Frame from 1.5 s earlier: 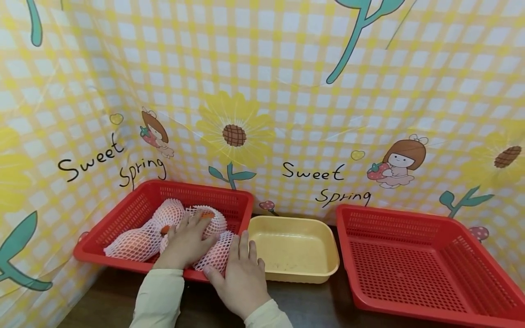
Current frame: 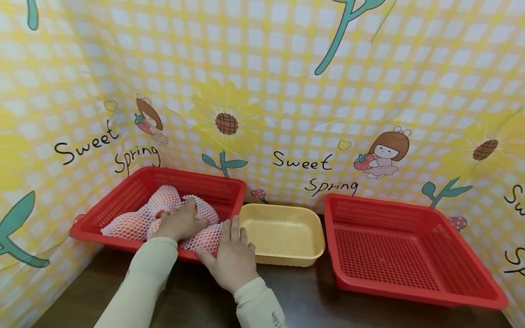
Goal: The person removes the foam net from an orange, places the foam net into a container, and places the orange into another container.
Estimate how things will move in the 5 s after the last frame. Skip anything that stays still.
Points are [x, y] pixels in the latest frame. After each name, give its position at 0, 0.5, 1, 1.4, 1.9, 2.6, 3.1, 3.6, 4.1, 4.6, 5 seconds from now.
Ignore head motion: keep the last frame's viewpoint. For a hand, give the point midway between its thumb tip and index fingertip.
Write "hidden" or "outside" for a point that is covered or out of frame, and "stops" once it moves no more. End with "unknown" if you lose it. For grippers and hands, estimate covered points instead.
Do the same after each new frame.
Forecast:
orange: [199, 213] [195, 211] [191, 194] [208, 209] [269, 275] [279, 306] [280, 304] [300, 297] [295, 300] [308, 283] [310, 281]
white foam net: [201, 210] [196, 209] [193, 192] [212, 209] [277, 275] [284, 300] [276, 298] [296, 297] [292, 302] [284, 288] [272, 253]
left hand: [195, 212] [190, 208] [183, 192] [202, 210] [266, 274] [278, 312] [270, 309] [272, 295] [261, 298] [238, 277] [225, 236]
right hand: [205, 233] [205, 234] [205, 233] [227, 221] [279, 253] [285, 304] [265, 303] [290, 297] [277, 299] [292, 277] [295, 275]

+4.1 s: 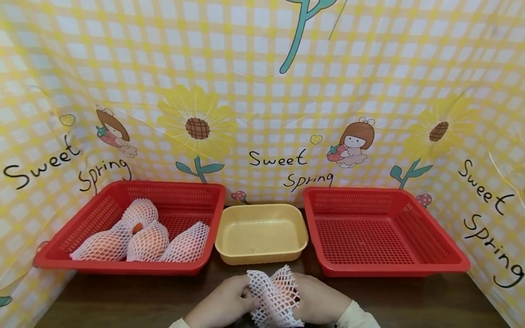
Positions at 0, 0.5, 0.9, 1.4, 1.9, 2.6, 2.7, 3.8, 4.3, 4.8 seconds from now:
orange: [281, 295] [293, 277] [294, 274] [300, 266] [304, 260] [308, 254] [308, 254] [331, 237] [358, 212] [340, 197]
white foam net: [274, 297] [259, 283] [237, 250] [259, 203] [258, 237] [246, 241] stops
left hand: [249, 299] [224, 281] [206, 241] [236, 204] [241, 226] [252, 215] [259, 218] [303, 234] [317, 244] [318, 246]
right hand: [265, 297] [277, 274] [280, 271] [286, 261] [292, 253] [293, 250] [293, 249] [318, 233] [337, 208] [322, 196]

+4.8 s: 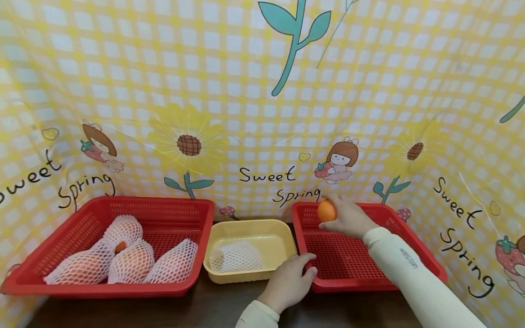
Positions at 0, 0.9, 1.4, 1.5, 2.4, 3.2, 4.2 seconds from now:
orange: [328, 211] [311, 235] [312, 233] [312, 232] [312, 229] [313, 235] [313, 235]
left hand: [308, 260] [307, 262] [308, 262] [308, 262] [307, 261] [292, 247] [167, 260]
right hand: [311, 210] [295, 231] [302, 231] [302, 230] [303, 224] [300, 232] [200, 258]

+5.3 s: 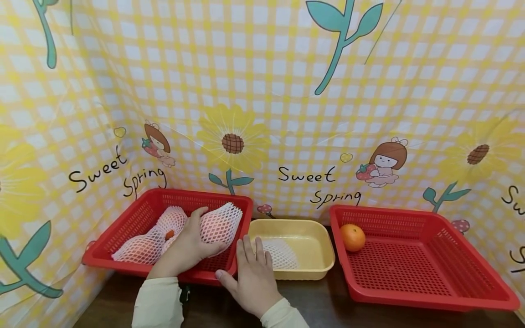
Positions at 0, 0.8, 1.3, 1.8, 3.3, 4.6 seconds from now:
orange: [216, 227] [273, 253] [296, 294] [299, 303] [304, 313] [353, 276]
white foam net: [220, 225] [279, 252] [298, 292] [296, 301] [286, 250] [291, 248]
left hand: [210, 224] [265, 250] [287, 291] unknown
right hand: [221, 253] [289, 244] [294, 284] [294, 304] [289, 309] [333, 269]

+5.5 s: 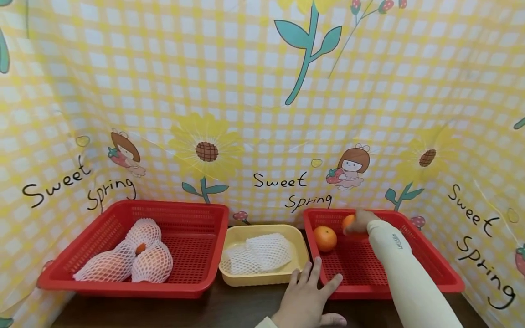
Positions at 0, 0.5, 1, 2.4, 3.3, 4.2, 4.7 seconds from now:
orange: [352, 224] [346, 237] hidden [349, 242] stops
orange: [153, 263] [153, 263] [153, 263] hidden [153, 258] [183, 231] [237, 254]
white foam net: [152, 263] [152, 263] [152, 263] hidden [157, 255] [189, 228] [242, 253]
left hand: [336, 294] [332, 285] [330, 285] [166, 250] [150, 252] [177, 226] [234, 249]
right hand: [339, 222] [335, 234] unknown

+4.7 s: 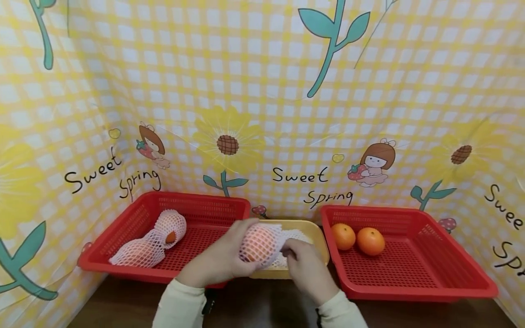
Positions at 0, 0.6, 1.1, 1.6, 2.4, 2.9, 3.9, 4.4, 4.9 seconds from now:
orange: [257, 246] [288, 302] [285, 302] [287, 303] [344, 244] [371, 235] [403, 222] [405, 222] [391, 241]
white foam net: [262, 245] [290, 301] [279, 303] [277, 304] [295, 219] [299, 253] [293, 252] stops
left hand: [253, 241] [283, 297] [272, 291] [270, 294] [272, 231] [301, 264] [340, 258] stops
right hand: [272, 252] [283, 285] [272, 294] [274, 301] [332, 242] [360, 231] [388, 213] [393, 216] [380, 229]

